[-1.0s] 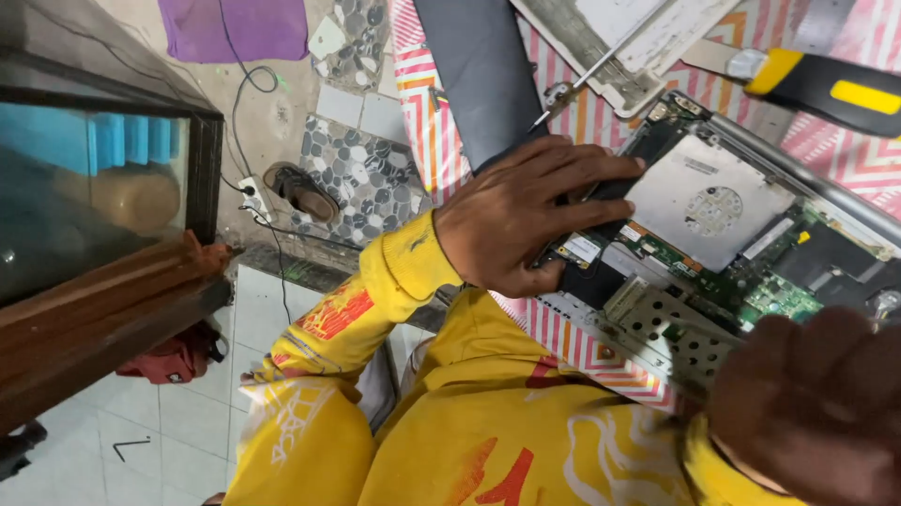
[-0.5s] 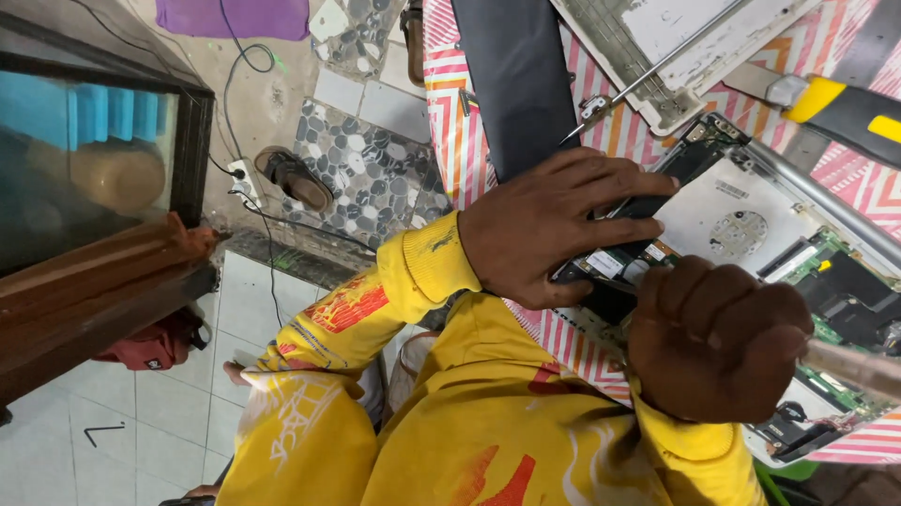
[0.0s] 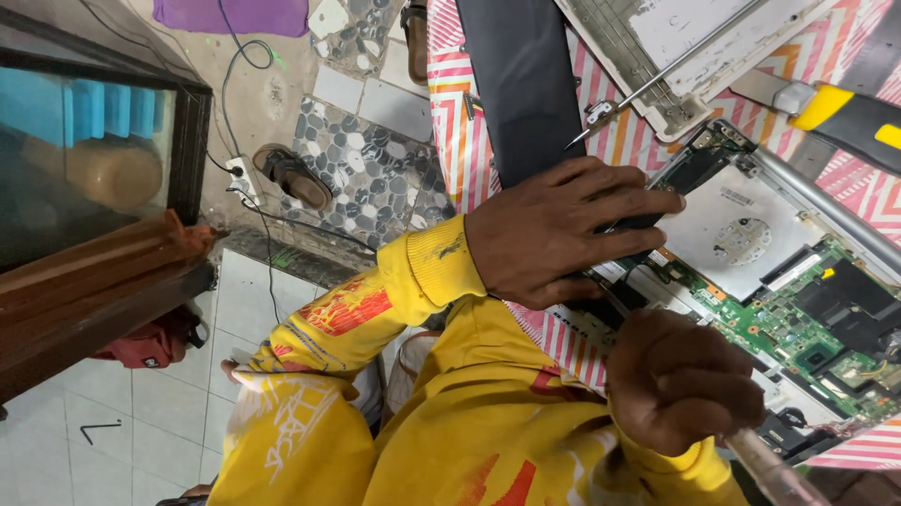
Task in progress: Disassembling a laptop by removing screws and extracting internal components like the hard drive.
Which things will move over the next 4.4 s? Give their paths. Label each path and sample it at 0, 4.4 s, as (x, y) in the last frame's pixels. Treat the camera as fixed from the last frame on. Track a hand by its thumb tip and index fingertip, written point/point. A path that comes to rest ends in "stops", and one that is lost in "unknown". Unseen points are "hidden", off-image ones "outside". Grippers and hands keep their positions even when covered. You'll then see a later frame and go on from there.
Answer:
clear-handled screwdriver: (732, 439) (797, 437)
left hand: (596, 297)/(654, 233) (780, 263)/(810, 257)
right hand: (722, 400)/(678, 393) (854, 396)/(834, 388)

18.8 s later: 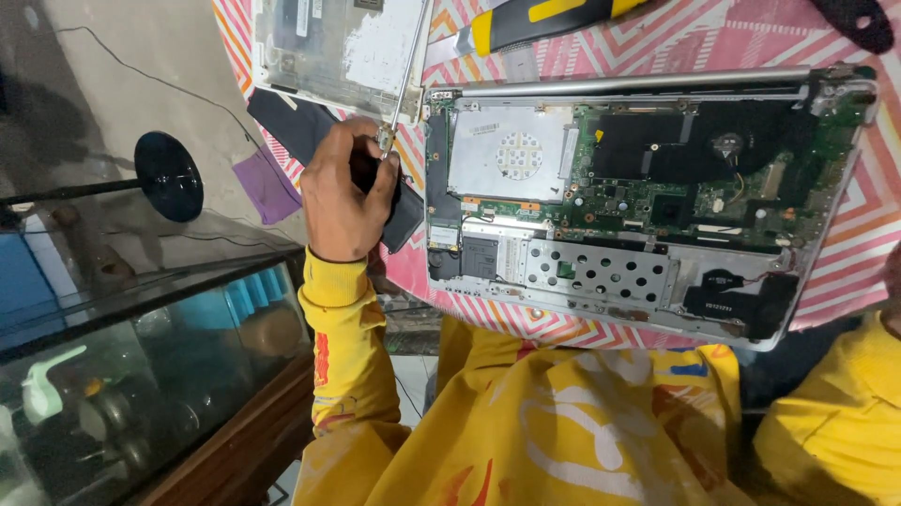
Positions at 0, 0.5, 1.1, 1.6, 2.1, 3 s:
long screwdriver with magnet on shaft: (410, 59) (398, 55) (371, 14) outside stops
left hand: (394, 159)/(378, 135) (367, 157)/(374, 128) (322, 119)/(321, 90) (363, 131)/(355, 90) (547, 48)/(549, 29) outside

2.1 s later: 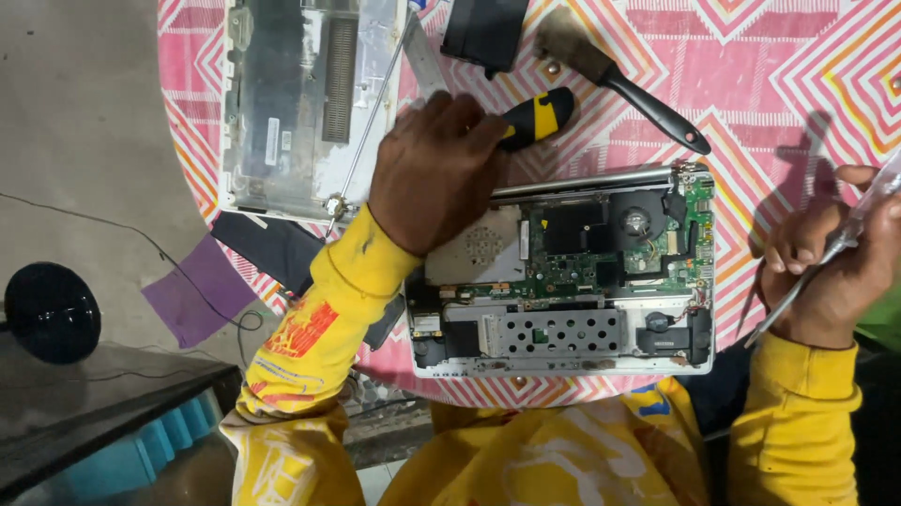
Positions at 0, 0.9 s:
clear-handled screwdriver: (831, 253) (803, 261)
black hard drive: (484, 28) (450, 23)
left hand: (492, 143)/(493, 131) (464, 43)/(434, 29)
right hand: (896, 204)/(851, 170) (860, 218)/(832, 161)

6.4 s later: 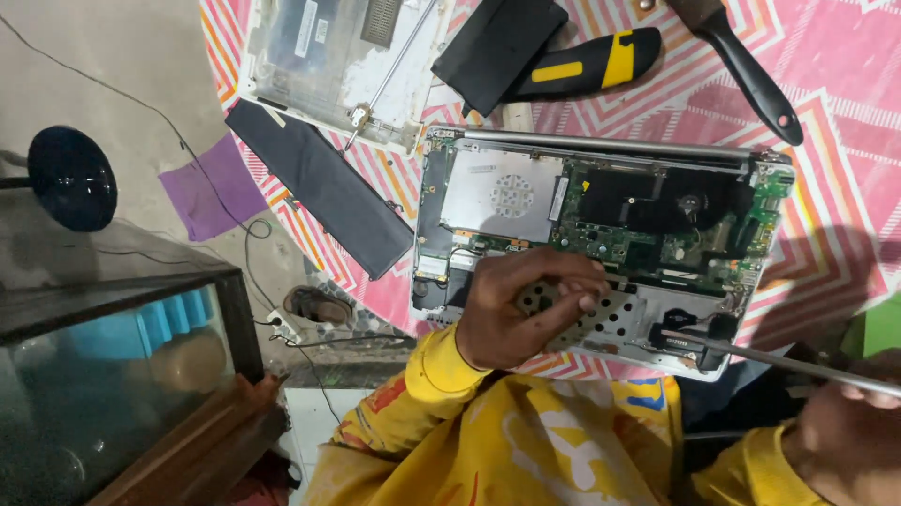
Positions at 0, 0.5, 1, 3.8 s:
clear-handled screwdriver: (816, 370) (784, 336) outside (812, 84)
left hand: (592, 302)/(595, 274) (595, 302)/(595, 290) (561, 288)/(559, 285) (361, 117)/(370, 114)
right hand: outside outside/(898, 340) (835, 255)/(892, 267) (838, 206)/(874, 148)

